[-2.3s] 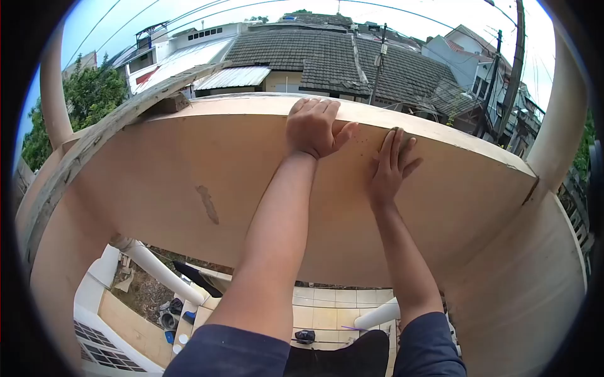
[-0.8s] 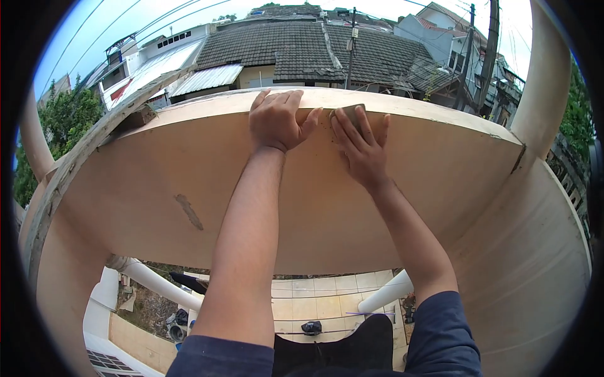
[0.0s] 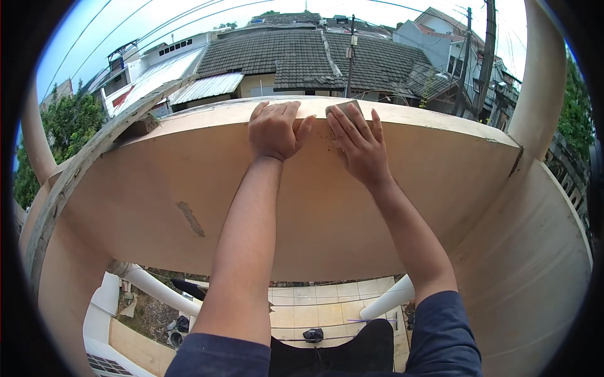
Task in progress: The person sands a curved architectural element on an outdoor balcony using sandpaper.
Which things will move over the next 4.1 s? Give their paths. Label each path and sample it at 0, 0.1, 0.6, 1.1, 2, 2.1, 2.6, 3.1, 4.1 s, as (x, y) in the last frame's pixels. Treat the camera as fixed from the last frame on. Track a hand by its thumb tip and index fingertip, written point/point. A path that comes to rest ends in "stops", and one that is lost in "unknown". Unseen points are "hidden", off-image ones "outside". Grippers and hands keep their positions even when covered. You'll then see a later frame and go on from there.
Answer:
small piece of sandpaper: (344, 112) (374, 107) (359, 114) (359, 120) (391, 120) (372, 120) (368, 121) (365, 121) (380, 117)
right hand: (335, 140)/(332, 115) (351, 125)/(353, 101) (350, 119)/(352, 101) (346, 125)/(347, 109) (378, 121)/(379, 108) (359, 123)/(361, 109) (356, 125)/(358, 108) (350, 128)/(350, 112) (359, 123)/(361, 105)

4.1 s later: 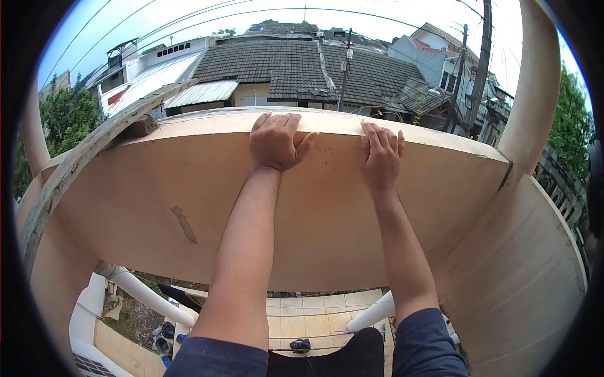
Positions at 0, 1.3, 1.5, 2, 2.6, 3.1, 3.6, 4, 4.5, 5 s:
small piece of sandpaper: (377, 133) (337, 133) (353, 132) (360, 132) hidden hidden hidden hidden (354, 132) (364, 137)
right hand: (357, 138)/(360, 121) (314, 142)/(327, 121) (317, 150)/(340, 121) (332, 146)/(351, 120) (324, 140)/(338, 121) (328, 133)/(329, 120) (333, 137)/(337, 125) (318, 142)/(333, 125) (332, 151)/(350, 123) (344, 153)/(361, 127)

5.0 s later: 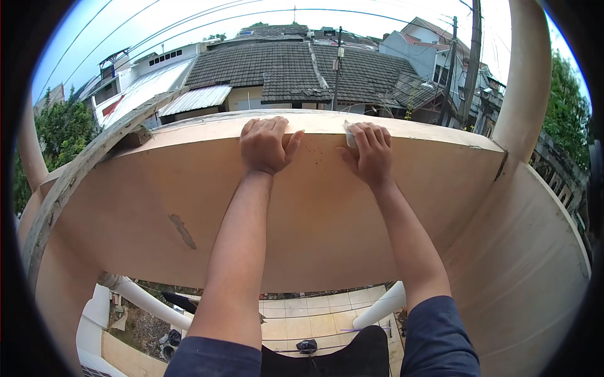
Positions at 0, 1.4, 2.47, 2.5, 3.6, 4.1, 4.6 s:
right hand: (333, 152)/(350, 125) (300, 138)/(312, 118) (308, 131)/(326, 112) (310, 130)/(329, 112) (297, 119)/(310, 97) (294, 134)/(318, 105) (367, 115)/(388, 100)

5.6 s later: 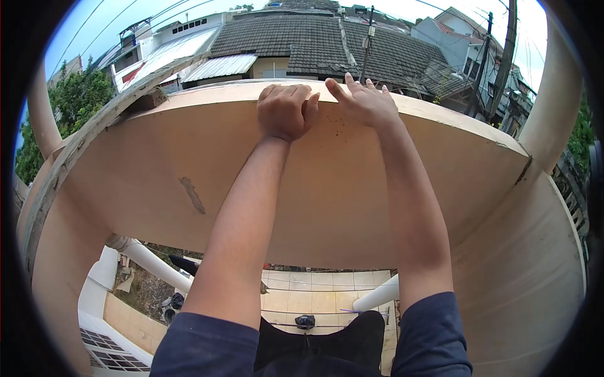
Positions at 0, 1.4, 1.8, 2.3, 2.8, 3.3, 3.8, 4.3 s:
left hand: (313, 95)/(307, 93) (312, 95)/(309, 88) (313, 93)/(309, 89) (314, 96)/(309, 91) (314, 97)/(309, 93) (314, 98)/(311, 83) (317, 89)/(319, 68) (310, 90)/(315, 81)
right hand: (322, 87)/(349, 76) (321, 82)/(352, 80) (329, 83)/(357, 78) (324, 86)/(357, 83) (319, 83)/(353, 82) (321, 84)/(348, 81) (322, 77)/(355, 81) (330, 78)/(365, 81)

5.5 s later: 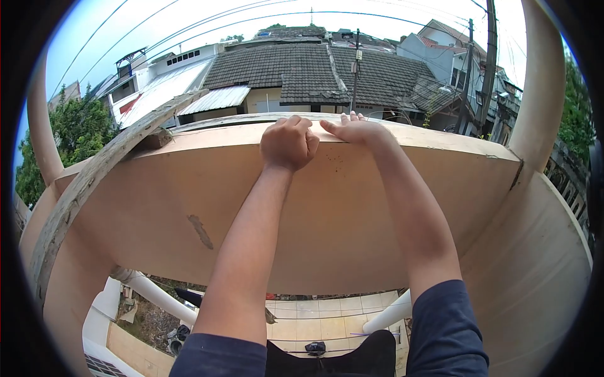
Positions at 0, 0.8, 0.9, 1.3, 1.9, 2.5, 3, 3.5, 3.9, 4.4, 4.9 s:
small piece of sandpaper: hidden hidden hidden hidden hidden hidden hidden (319, 134) (321, 132) (330, 127) (328, 131)
left hand: (305, 132)/(307, 127) (305, 132)/(306, 128) (304, 132)/(305, 129) (305, 132)/(305, 130) (305, 130)/(307, 114) (305, 130)/(309, 112) (306, 132)/(306, 120) (320, 133)/(315, 122) (313, 131)/(314, 126) (328, 132)/(319, 122) (333, 132)/(317, 122)
right hand: (319, 127)/(346, 119) (342, 124)/(375, 119) (340, 124)/(370, 118) (348, 130)/(365, 116) (339, 160)/(372, 129) (340, 160)/(371, 129) (324, 124)/(350, 108) (332, 72)/(324, 80) (327, 111)/(342, 118) (336, 114)/(343, 121) (339, 120)/(341, 123)

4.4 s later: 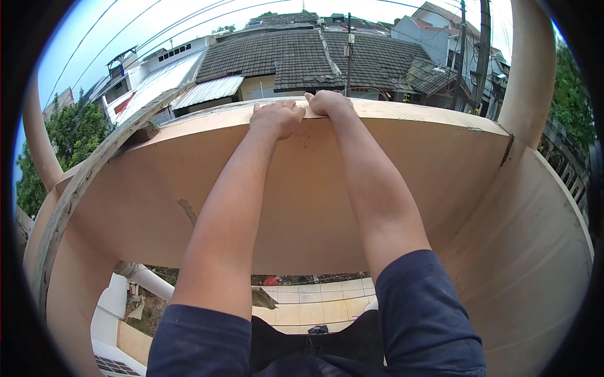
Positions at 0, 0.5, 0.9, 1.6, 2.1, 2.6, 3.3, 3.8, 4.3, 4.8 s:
left hand: (297, 111)/(290, 103) (302, 111)/(289, 103) (315, 123)/(288, 103) (321, 138)/(292, 103) (317, 144)/(292, 103) (312, 143)/(291, 102) (315, 143)/(293, 106) (315, 141)/(295, 119) (313, 137)/(292, 116) (316, 137)/(289, 104)
right hand: (306, 93)/(316, 100) (309, 99)/(314, 102) (312, 100)/(320, 101) (313, 102)/(322, 104) (314, 102)/(320, 101) (316, 105)/(315, 102) (310, 97)/(319, 102) (303, 129)/(313, 132) (311, 147)/(320, 149) (313, 102)/(322, 102)

